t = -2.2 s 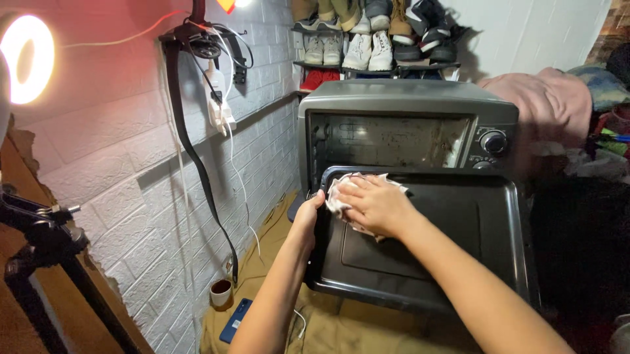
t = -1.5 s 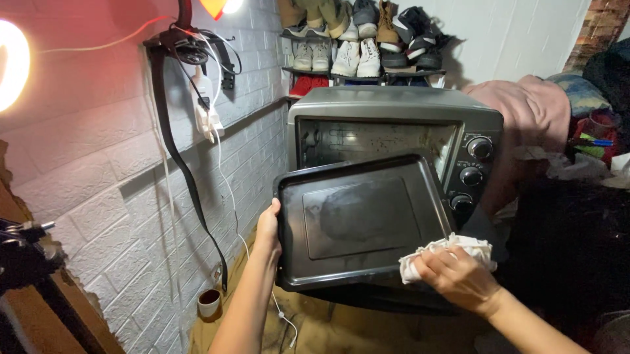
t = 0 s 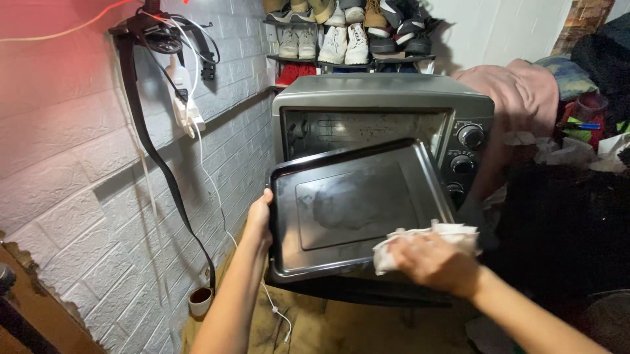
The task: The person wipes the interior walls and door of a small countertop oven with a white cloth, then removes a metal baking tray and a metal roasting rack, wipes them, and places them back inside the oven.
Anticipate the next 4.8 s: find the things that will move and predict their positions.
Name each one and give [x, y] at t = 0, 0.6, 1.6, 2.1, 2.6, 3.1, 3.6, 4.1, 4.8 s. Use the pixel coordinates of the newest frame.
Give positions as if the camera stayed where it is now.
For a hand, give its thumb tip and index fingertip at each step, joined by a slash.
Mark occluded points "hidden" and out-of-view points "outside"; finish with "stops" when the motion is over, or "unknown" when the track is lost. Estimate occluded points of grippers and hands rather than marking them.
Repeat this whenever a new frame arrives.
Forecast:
black metal baking tray: [358, 207] [364, 197] [352, 200] [351, 208] [358, 204] [359, 206] [348, 215] [345, 214] [339, 204]
white cloth: [423, 245] [436, 260] [419, 241] [423, 250] [369, 274] [362, 278] [411, 257] [379, 282] [336, 246]
left hand: [267, 188]/[286, 192] [270, 231]/[313, 218] [293, 198]/[317, 198] [292, 199]/[315, 205] [298, 201]/[322, 208] [299, 200]/[321, 209] [290, 197]/[308, 207] [266, 205]/[300, 205] [260, 209]/[284, 210]
right hand: [401, 257]/[396, 244] [408, 265]/[419, 269] [391, 252]/[398, 251] [405, 262]/[404, 252] [352, 287]/[350, 279] [342, 292]/[345, 287] [408, 267]/[402, 260] [366, 301]/[375, 296] [324, 255]/[325, 251]

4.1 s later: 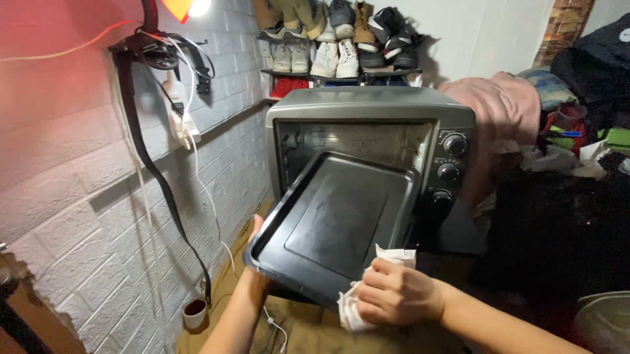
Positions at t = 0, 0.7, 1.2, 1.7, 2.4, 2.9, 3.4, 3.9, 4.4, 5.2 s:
black metal baking tray: [338, 222] [332, 212] [343, 209] [348, 213] [349, 210] [371, 207] [342, 211] [368, 199] [368, 200] [360, 206]
white cloth: [372, 287] [330, 254] [336, 255] [408, 237] [393, 242] [331, 266] [428, 230] [442, 252] [372, 252] [345, 277]
left hand: [260, 215]/[294, 215] [254, 220]/[279, 220] [266, 213]/[290, 213] [265, 213]/[289, 218] [267, 209]/[292, 213] [286, 208]/[308, 211] [260, 206]/[283, 212] [289, 223]/[324, 215] [333, 205]/[344, 205] [310, 206]/[321, 217]
right hand: [360, 307]/[369, 302] [318, 263]/[319, 259] [321, 265]/[326, 264] [392, 241]/[396, 241] [378, 247]/[380, 246] [317, 276]/[324, 275] [418, 235]/[417, 234] [415, 253]/[426, 260] [361, 253]/[364, 251] [324, 285]/[331, 282]

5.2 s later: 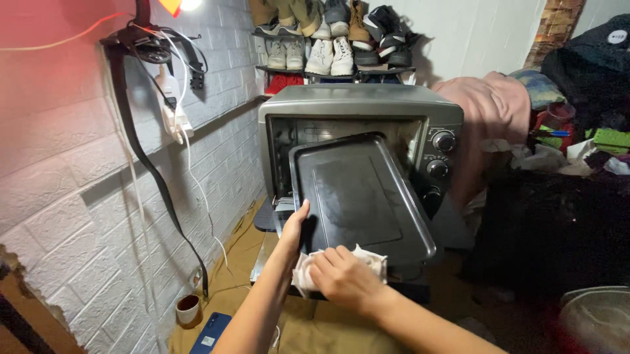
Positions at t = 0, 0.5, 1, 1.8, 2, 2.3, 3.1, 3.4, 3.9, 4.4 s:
black metal baking tray: [354, 202] [349, 201] [338, 198] [336, 212] [335, 228] [344, 220] [358, 208] [344, 206] [354, 214] [345, 205]
white cloth: [337, 268] [371, 258] [402, 249] [395, 261] [386, 277] [367, 271] [348, 253] [417, 240] [323, 266] [343, 252]
left hand: [306, 201]/[316, 212] [301, 203]/[320, 210] [290, 200]/[306, 204] [286, 206]/[294, 222] [280, 207]/[289, 228] [252, 201]/[296, 207] [277, 203]/[298, 218] [267, 203]/[288, 211] [278, 207]/[294, 209] [266, 207]/[288, 212]
right hand: [317, 275]/[323, 273] [352, 266]/[358, 266] [394, 256]/[388, 250] [392, 271]/[385, 263] [379, 281]/[379, 277] [358, 279]/[363, 274] [336, 258]/[335, 255] [404, 241]/[396, 237] [313, 269]/[314, 265] [329, 258]/[331, 256]

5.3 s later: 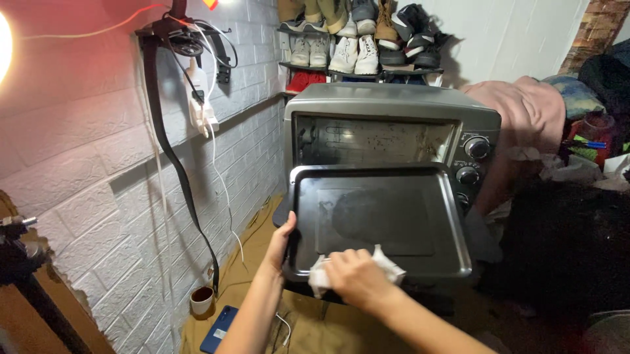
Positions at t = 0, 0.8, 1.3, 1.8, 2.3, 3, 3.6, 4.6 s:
black metal baking tray: [374, 220] [362, 209] [372, 219] [384, 224] [411, 234] [372, 212] [368, 214] [385, 212]
white cloth: [352, 269] [426, 214] [396, 205] [345, 235] [351, 218] [441, 263] [449, 258] [368, 274]
left hand: [292, 211]/[318, 221] [277, 211]/[310, 217] [282, 220]/[308, 219] [295, 223]/[320, 219] [314, 221]/[336, 218] [284, 207]/[309, 213] [279, 205]/[306, 212] [334, 208]/[341, 209]
right hand: [337, 277]/[337, 272] [414, 211]/[432, 194] [367, 217]/[376, 180] [343, 263]/[328, 239] [332, 236]/[331, 209] [441, 293]/[420, 266] [447, 268]/[435, 259] [355, 280]/[355, 272]

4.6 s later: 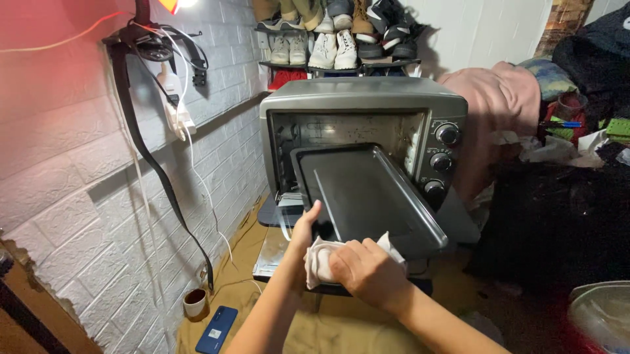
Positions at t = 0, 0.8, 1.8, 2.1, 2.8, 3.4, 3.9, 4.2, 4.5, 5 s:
black metal baking tray: [364, 202] [353, 203] [339, 199] [356, 212] [338, 230] [356, 207] [328, 201] [349, 205] [348, 205] [352, 213]
white cloth: [346, 261] [335, 267] [390, 252] [332, 274] [388, 267] [309, 273] [399, 226] [330, 259] [342, 260] [411, 177]
left hand: [317, 202]/[325, 203] [296, 205]/[316, 212] [282, 204]/[309, 207] [298, 209]/[322, 220] [269, 205]/[301, 216] [271, 213]/[297, 212] [249, 206]/[279, 204] [266, 208]/[292, 205] [267, 207]/[294, 205] [262, 214]/[285, 208]
right hand: [335, 268]/[334, 260] [323, 274]/[329, 274] [378, 258]/[379, 257] [318, 282]/[324, 281] [381, 266]/[380, 263] [302, 277]/[303, 275] [393, 227]/[391, 232] [325, 265]/[327, 262] [334, 266]/[335, 263] [409, 196]/[418, 176]

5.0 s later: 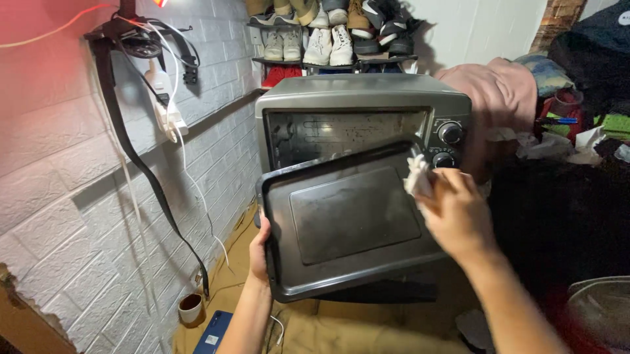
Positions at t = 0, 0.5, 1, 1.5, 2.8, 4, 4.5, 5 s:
black metal baking tray: [356, 215] [356, 219] [360, 213] [364, 218] [372, 224] [354, 192] [363, 221] [369, 223]
white cloth: [420, 180] [390, 186] [338, 228] [313, 228] [492, 217] [319, 236] [312, 216] [373, 192]
left hand: [264, 218]/[287, 211] [268, 226]/[300, 219] [271, 221]/[305, 217] [272, 223]/[299, 213] [294, 247]/[298, 238] [261, 228]/[301, 222] [270, 231]/[303, 224] [274, 226]/[308, 224]
right hand: [418, 199]/[427, 178] [368, 204]/[390, 166] [331, 257]/[317, 228] [299, 255]/[294, 219] [476, 210]/[463, 205] [301, 263]/[293, 233] [287, 239]/[291, 208] [343, 195]/[356, 174]

